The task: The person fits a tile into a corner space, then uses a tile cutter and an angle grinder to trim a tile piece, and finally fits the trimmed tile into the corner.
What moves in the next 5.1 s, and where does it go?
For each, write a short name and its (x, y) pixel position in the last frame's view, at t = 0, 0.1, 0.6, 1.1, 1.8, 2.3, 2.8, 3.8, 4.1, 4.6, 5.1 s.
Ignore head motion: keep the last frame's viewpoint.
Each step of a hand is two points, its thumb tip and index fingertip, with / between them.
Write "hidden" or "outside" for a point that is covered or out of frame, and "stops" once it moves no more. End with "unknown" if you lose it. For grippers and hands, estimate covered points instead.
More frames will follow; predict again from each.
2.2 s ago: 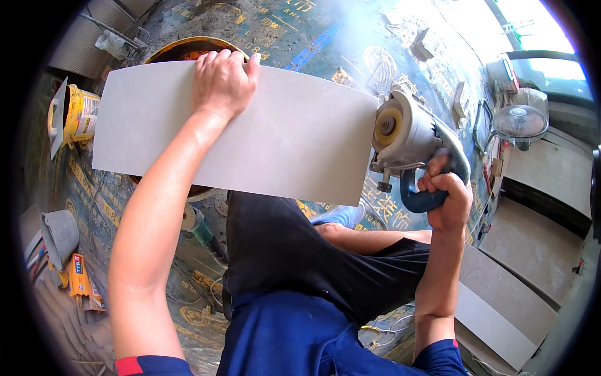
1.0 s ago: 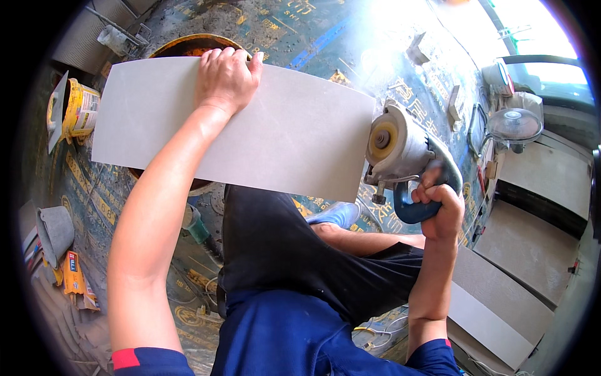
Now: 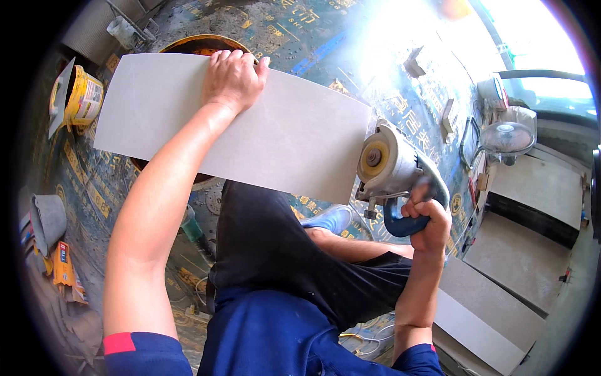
tile cutter with blue handle: (396, 172) (396, 173) (395, 177) (393, 178) (391, 184) (389, 189) (388, 195) (386, 203) (387, 204) (387, 207) (468, 192)
right hand: (423, 206)/(420, 188) (423, 206)/(420, 189) (422, 210)/(420, 193) (420, 214)/(421, 198) (419, 220)/(419, 204) (417, 224)/(417, 209) (416, 229)/(416, 214) (414, 236)/(413, 223) (412, 237)/(413, 222) (418, 238)/(418, 223) (488, 207)/(486, 209)

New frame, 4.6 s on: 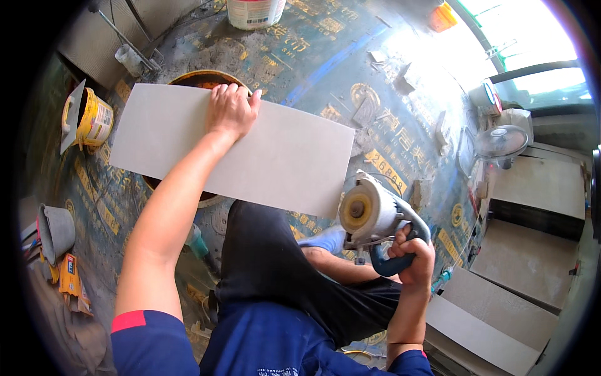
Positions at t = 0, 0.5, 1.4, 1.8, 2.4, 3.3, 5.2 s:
tile cutter with blue handle: (377, 218) (460, 199) (407, 185) (400, 186) stops
green and silver angle grinder: (199, 247) (199, 247) (199, 247) (222, 242) (331, 246) (329, 254) (380, 211)
left hand: (260, 91)/(245, 98) (254, 94)/(240, 97) (188, 240)/(173, 243) (216, 251)/(199, 249) (290, 256)/(283, 237) (285, 279)/(274, 272) (334, 250)/(327, 239)
right hand: (409, 245)/(409, 231) (483, 211)/(482, 214) (422, 192)/(416, 192) (369, 202)/(362, 203) (290, 238)/(281, 237) (285, 239)/(279, 238) (352, 203)/(344, 197)

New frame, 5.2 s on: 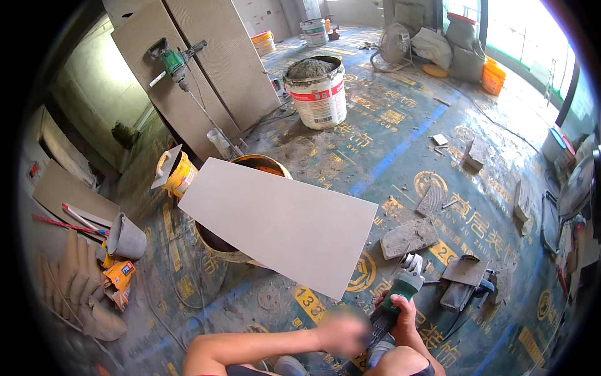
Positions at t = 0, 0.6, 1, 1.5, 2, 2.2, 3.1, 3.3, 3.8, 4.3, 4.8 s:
green and silver angle grinder: (397, 296) (406, 298) (377, 307) (377, 293) (372, 303) (385, 277) (389, 254) (400, 235) (393, 246) (375, 295) (389, 267)
left hand: (363, 348)/(357, 334) (300, 266)/(316, 260) (294, 266)/(314, 264) (292, 268)/(313, 263) (293, 267)/(314, 262) (293, 267)/(315, 263) (291, 269)/(310, 264) unknown
right hand: (396, 297)/(391, 292) (395, 321)/(404, 294) (382, 333)/(391, 300) (382, 320)/(389, 283) (381, 326)/(386, 290) (392, 305)/(396, 272) (398, 283)/(401, 249) (402, 265)/(407, 234) (400, 277)/(403, 244) (387, 317)/(389, 284) (394, 296)/(400, 265)

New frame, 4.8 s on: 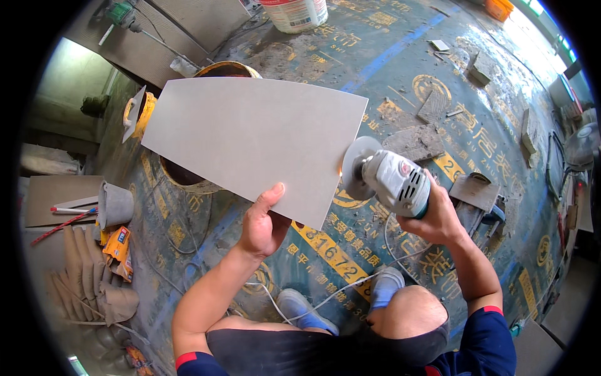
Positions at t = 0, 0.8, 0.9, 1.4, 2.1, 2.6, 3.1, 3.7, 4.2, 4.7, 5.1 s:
green and silver angle grinder: (394, 181) (396, 144) (393, 145) (376, 161) (375, 161) (363, 195) (361, 196) (355, 217) (354, 215) (354, 217) (357, 209)
left hand: (275, 185)/(300, 186) (271, 185)/(296, 184) (270, 185)/(294, 180) (267, 187)/(290, 176) (267, 187)/(288, 175) (267, 186)/(292, 177) (270, 184)/(295, 181) (269, 184)/(295, 175) stops
right hand: (402, 219)/(408, 180) (398, 180)/(402, 139) (392, 182)/(395, 142) (362, 194)/(367, 155) (359, 191)/(361, 164) (349, 224)/(352, 187) (348, 227)/(350, 192) (341, 241)/(343, 207) (340, 241)/(343, 210) (338, 240)/(339, 207) (339, 236)/(342, 201)

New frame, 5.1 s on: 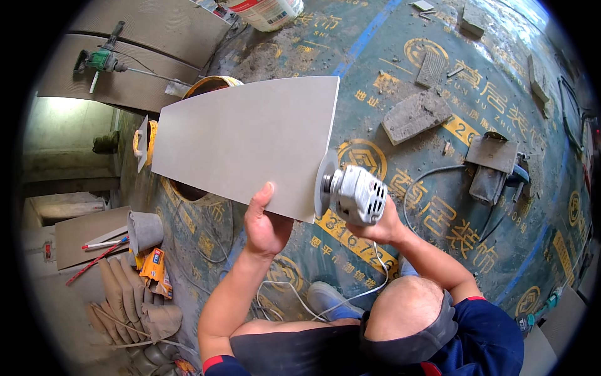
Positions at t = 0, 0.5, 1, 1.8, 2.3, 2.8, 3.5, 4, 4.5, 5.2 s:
light grey rectangular tile: (244, 143) (246, 143) (246, 143) (246, 143) (246, 143) (246, 143) (246, 143) (231, 160) hidden hidden
green and silver angle grinder: (358, 195) (371, 191) (366, 198) (274, 258) (264, 256) (261, 264) (261, 264) (261, 264) hidden hidden
left hand: (265, 184)/(292, 169) (357, 281)/(352, 254) (343, 267)/(340, 247) (286, 277)/(277, 264) (287, 267)/(271, 269) (254, 270)/(238, 270) (163, 203)/(175, 192) (188, 189)/(211, 176) (162, 194)/(155, 195) unknown
right hand: (349, 225)/(346, 188) (370, 195)/(357, 194) (367, 197)/(351, 196) (340, 266)/(335, 268) (385, 179)/(375, 186) (343, 112)/(322, 124) (411, 41)/(387, 51) (336, 104)/(340, 120) unknown

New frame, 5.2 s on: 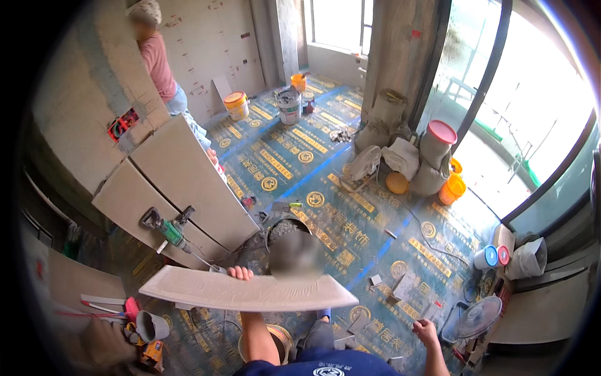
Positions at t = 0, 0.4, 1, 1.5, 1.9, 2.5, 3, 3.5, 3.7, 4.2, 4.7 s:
light grey rectangular tile: (249, 291) (207, 188) (294, 224) (271, 121) (272, 98) (271, 101) (269, 92) (256, 89) (252, 79) (245, 66) (244, 68)
left hand: (228, 278)/(233, 278) (217, 199)/(223, 202) (273, 228)/(279, 246) (250, 126)/(252, 137) (254, 94)/(255, 102) (211, 40)/(212, 41) (212, 28)/(218, 27) (216, 30)/(223, 30) (232, 50)/(235, 52) (246, 66)/(247, 67) (238, 65)/(239, 68)
right hand: (414, 323)/(415, 324) (409, 301)/(408, 305) (383, 159)/(383, 163) (283, 87)/(283, 98) (288, 88)/(292, 92) (279, 93)/(284, 93) (273, 87)/(277, 89) (259, 86)/(262, 88) (255, 76)/(257, 78) (245, 65)/(246, 66) (250, 72)/(252, 76)

